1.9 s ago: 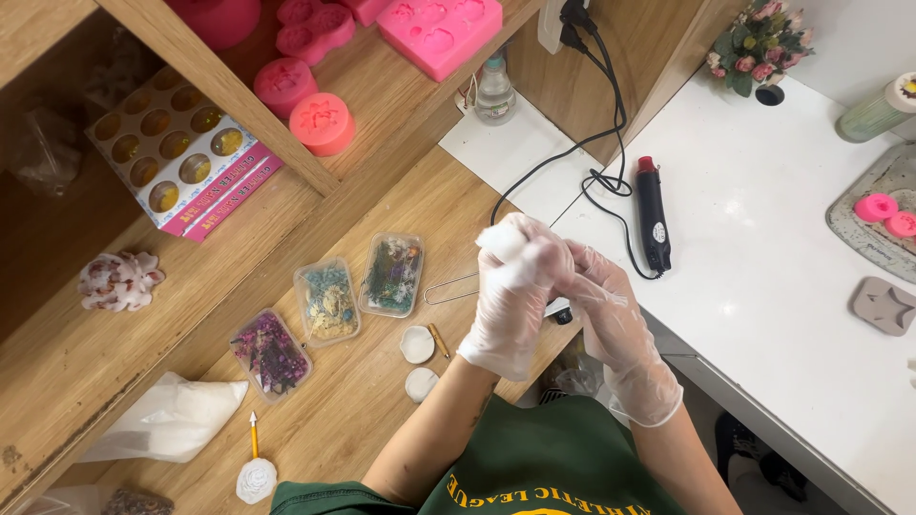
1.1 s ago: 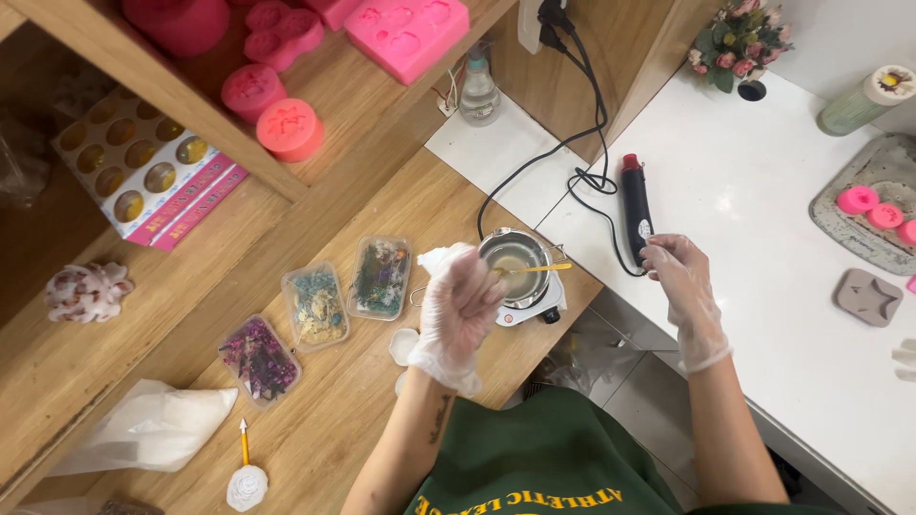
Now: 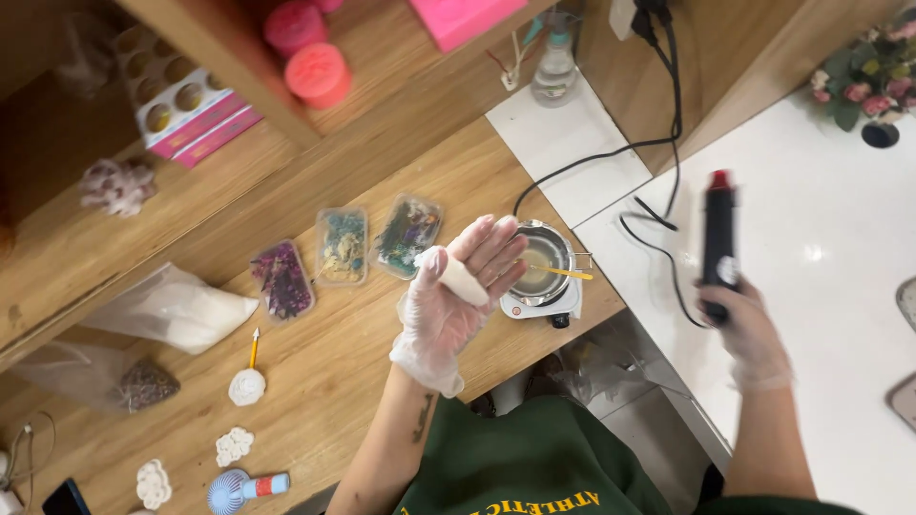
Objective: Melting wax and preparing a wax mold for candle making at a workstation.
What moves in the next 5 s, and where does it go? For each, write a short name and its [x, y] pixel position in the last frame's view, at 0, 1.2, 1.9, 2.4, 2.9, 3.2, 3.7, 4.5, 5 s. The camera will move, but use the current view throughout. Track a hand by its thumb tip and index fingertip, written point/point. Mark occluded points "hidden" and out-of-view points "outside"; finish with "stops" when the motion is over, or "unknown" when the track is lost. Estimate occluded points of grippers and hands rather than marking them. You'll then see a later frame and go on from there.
white cone-shaped wax piece: [458, 279] [468, 290] [471, 299] [478, 303] [477, 302] [454, 277] [440, 293] [393, 294] [414, 334]
black heat gun with red nozzle: [719, 246] [644, 357] [654, 356] [664, 353] [663, 358] [746, 274] [692, 274] [698, 236] [690, 246]
left hand: [434, 249]/[486, 221] [461, 243]/[537, 248] [471, 257]/[540, 260] [482, 263]/[547, 264] [480, 262]/[549, 267] [471, 256]/[480, 266] [449, 286]/[469, 265] [397, 302]/[429, 309] [486, 369]/[453, 335]
right hand: [705, 291]/[705, 277] [737, 426]/[693, 334] [747, 421]/[691, 322] [758, 418]/[700, 318] [756, 429]/[691, 325] [801, 421]/[747, 323] [705, 334]/[683, 290] [656, 279]/[698, 254] [655, 282]/[718, 253]

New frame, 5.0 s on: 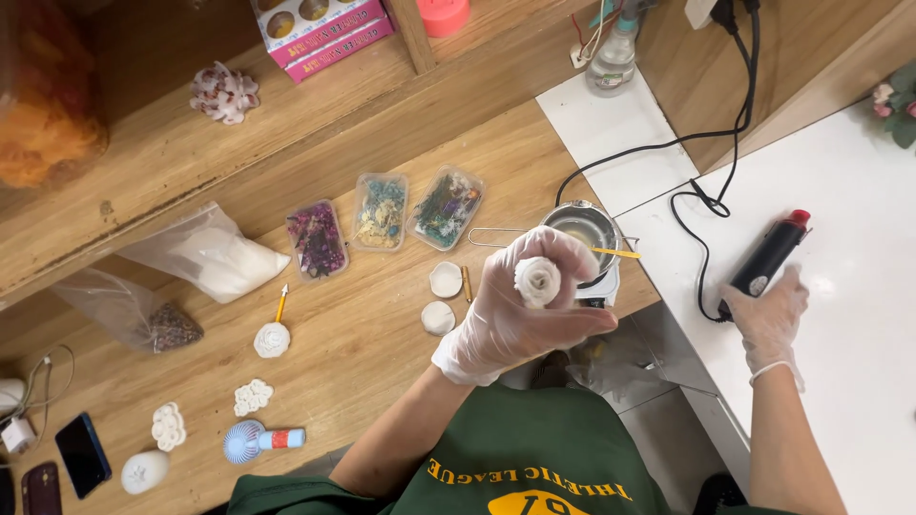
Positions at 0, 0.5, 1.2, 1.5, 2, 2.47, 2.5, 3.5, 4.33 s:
white cone-shaped wax piece: [537, 280] [521, 264] [558, 271] [595, 292] [591, 319] [498, 279] [483, 276] [374, 323] [350, 314]
left hand: [614, 323]/[579, 286] [552, 260]/[604, 207] [579, 291]/[612, 258] [602, 307]/[616, 258] [599, 305]/[607, 262] [515, 282]/[520, 251] [502, 278]/[507, 247] [398, 322]/[395, 315] [302, 439]/[289, 432]
right hand: [721, 293]/[794, 271] [599, 301]/[614, 270] [623, 289]/[581, 266] [615, 298]/[584, 266] [674, 298]/[666, 257] [681, 341]/[678, 320] [679, 348]/[676, 328] [546, 427]/[554, 414] unknown

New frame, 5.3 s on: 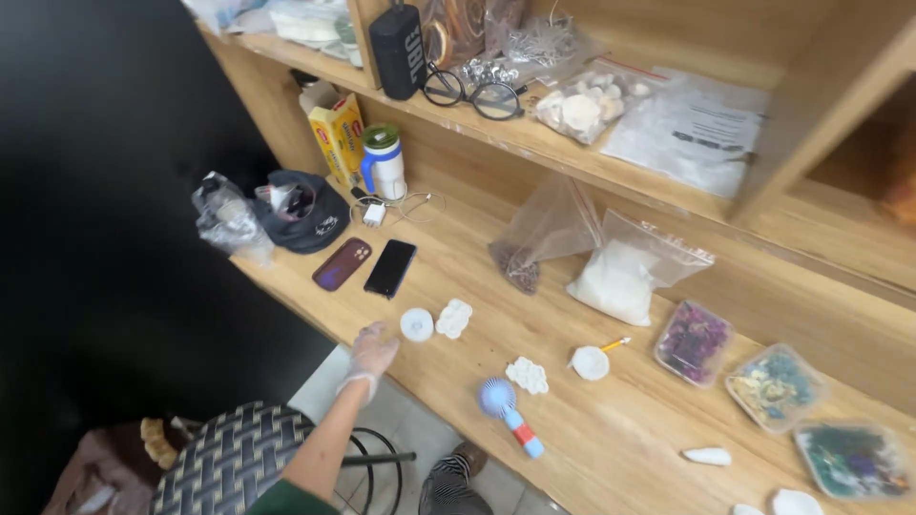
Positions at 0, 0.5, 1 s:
left hand: [396, 340]/[382, 323] [416, 291]/[394, 258] [435, 267]/[414, 259]

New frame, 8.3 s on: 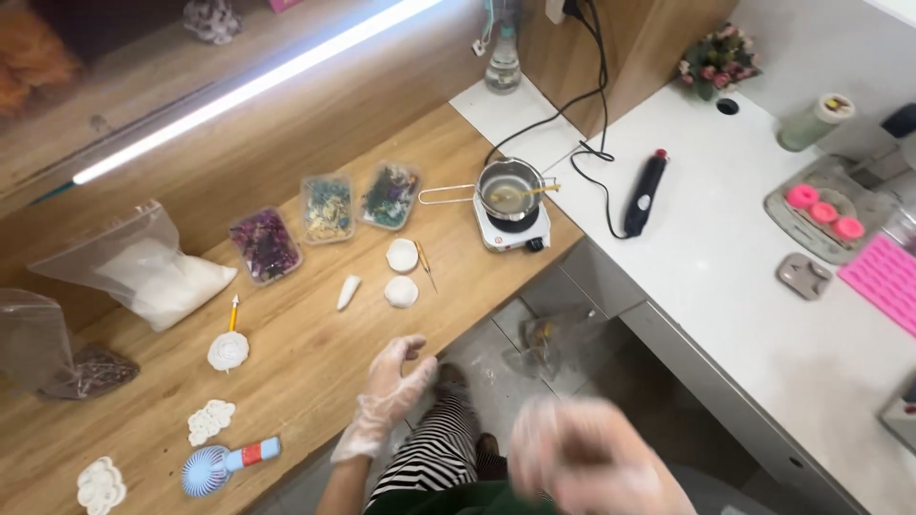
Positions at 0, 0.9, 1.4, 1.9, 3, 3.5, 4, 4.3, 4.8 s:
gold spoon: [525, 193] [525, 193] [523, 215] [513, 217] [516, 184] [522, 189] [521, 214] [525, 206] [525, 206]
round white mold: [402, 255] [399, 277] [387, 255] [453, 211] [486, 211] [499, 210] [466, 225] [441, 259] [453, 278]
left hand: [429, 358]/[418, 338] [394, 281]/[381, 279] [383, 257]/[377, 253] [424, 206]/[445, 206] [464, 203]/[481, 204] [480, 202]/[493, 204] [449, 221]/[455, 225] [426, 259]/[431, 261] [443, 276]/[446, 271]

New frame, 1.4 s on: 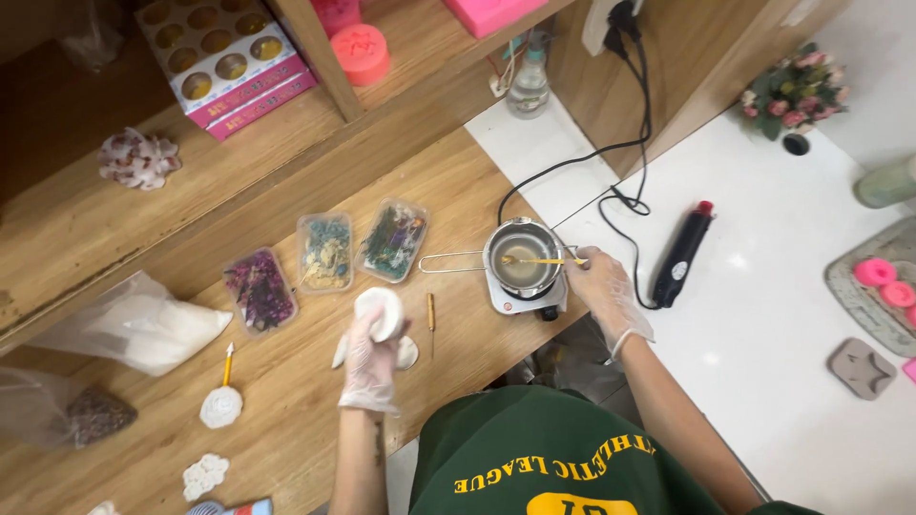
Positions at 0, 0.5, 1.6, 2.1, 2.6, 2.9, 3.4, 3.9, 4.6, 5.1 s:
gold spoon: [544, 260] [531, 263] [539, 261] [548, 270] [544, 277] [604, 103] stops
round white mold: [379, 313] [457, 270] [500, 256] [515, 258] [475, 273] [445, 304] [457, 308] [521, 167] stops
left hand: [376, 307]/[371, 296] [423, 254]/[449, 249] [473, 239]/[494, 237] [492, 243]/[509, 240] [454, 263]/[462, 259] [428, 295]/[436, 291] [450, 303]/[453, 293] [641, 499]/[647, 472] outside outside
right hand: [564, 259]/[582, 252] [562, 265]/[560, 258] [594, 265]/[585, 257] [603, 267]/[591, 260] [575, 273]/[569, 267] [587, 272]/[603, 253] [631, 386]/[642, 372] outside outside outside

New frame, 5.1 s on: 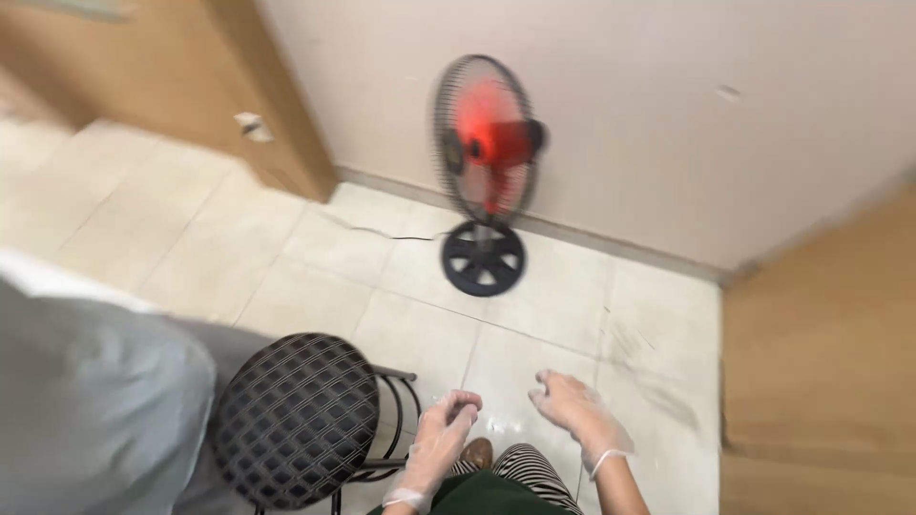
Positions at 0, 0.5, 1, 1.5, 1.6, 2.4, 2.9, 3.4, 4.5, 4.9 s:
left hand: [473, 412]/[479, 408] outside outside outside outside outside outside outside unknown
right hand: [530, 394]/[538, 380] [293, 501]/[293, 483] outside outside outside unknown

